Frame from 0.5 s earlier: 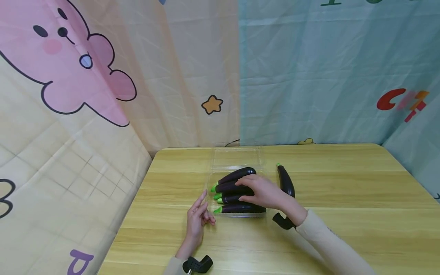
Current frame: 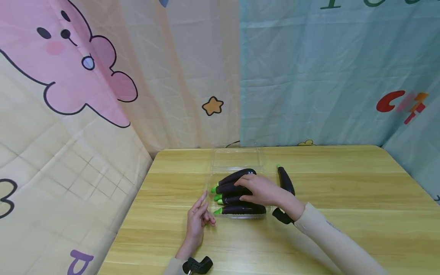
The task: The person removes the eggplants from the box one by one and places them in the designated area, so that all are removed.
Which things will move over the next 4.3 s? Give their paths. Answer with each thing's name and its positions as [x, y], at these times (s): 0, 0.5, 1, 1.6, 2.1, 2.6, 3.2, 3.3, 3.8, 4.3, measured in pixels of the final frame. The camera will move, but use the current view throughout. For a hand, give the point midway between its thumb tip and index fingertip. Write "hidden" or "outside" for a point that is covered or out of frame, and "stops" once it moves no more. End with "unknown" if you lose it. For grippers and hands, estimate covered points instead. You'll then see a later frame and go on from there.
right hand: [236, 194] [234, 190] [234, 191] [234, 191] [234, 191] [234, 190] [234, 189] [233, 188] [233, 188] [231, 185]

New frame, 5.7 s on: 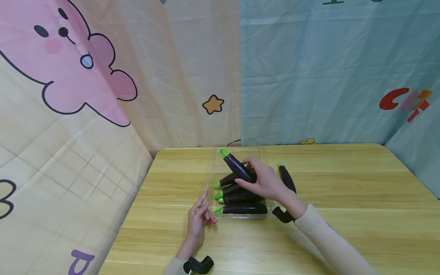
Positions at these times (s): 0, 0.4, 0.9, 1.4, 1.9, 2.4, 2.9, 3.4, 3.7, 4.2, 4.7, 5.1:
dark purple eggplant with green stem: [240, 169] [243, 167] [250, 166] [257, 166] [266, 166] [279, 164] [290, 164] [297, 166] [298, 169] [299, 174] [300, 177] [300, 179]
right hand: [238, 174] [241, 172] [248, 172] [255, 171] [264, 170] [278, 167] [289, 166] [296, 167] [297, 169] [299, 172] [299, 175] [299, 177]

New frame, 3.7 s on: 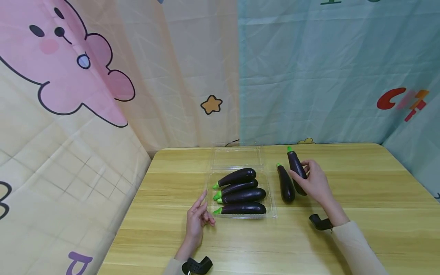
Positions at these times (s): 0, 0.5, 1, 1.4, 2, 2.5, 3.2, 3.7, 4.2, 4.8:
dark purple eggplant with green stem: [296, 169] [298, 174] [298, 177] [298, 178] stops
right hand: [296, 169] [297, 172] [297, 175] [297, 176] [296, 179] [296, 179] [299, 182] [301, 178] [299, 173] [290, 172]

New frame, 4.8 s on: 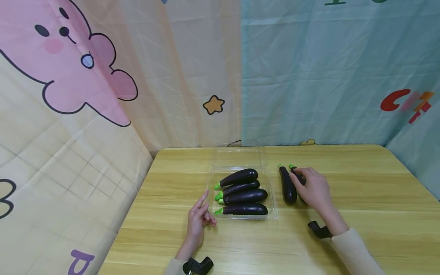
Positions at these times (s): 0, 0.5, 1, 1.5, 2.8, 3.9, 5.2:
right hand: [292, 173] [284, 172] [268, 173] [247, 175] [233, 181] [235, 179] [237, 176]

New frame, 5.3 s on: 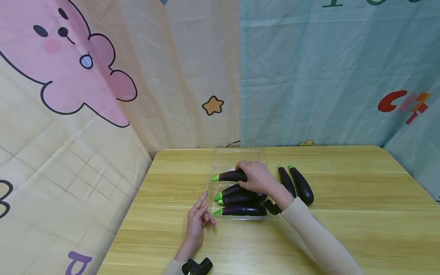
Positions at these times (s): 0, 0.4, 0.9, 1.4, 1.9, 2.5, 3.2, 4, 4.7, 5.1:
dark purple eggplant with green stem: [236, 176] [236, 175] [235, 172] [236, 171] [239, 169] [245, 169] [260, 166] [291, 160] [309, 162] [313, 171]
right hand: [236, 177] [234, 178] [234, 176] [234, 174] [238, 173] [243, 173] [258, 170] [290, 163] [309, 165] [313, 171]

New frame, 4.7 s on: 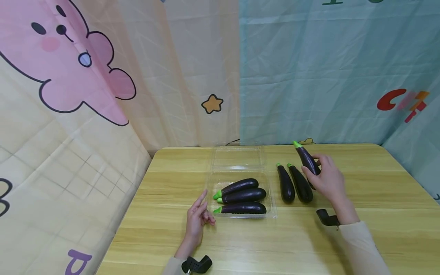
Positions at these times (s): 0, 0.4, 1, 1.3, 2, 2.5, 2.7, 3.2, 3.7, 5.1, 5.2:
dark purple eggplant with green stem: [308, 160] [312, 169] [314, 177] [314, 178] [313, 180] stops
right hand: [308, 163] [312, 169] [314, 177] [315, 178] [314, 178] [312, 174] [309, 168] [288, 168] [263, 179] [246, 195] [246, 196]

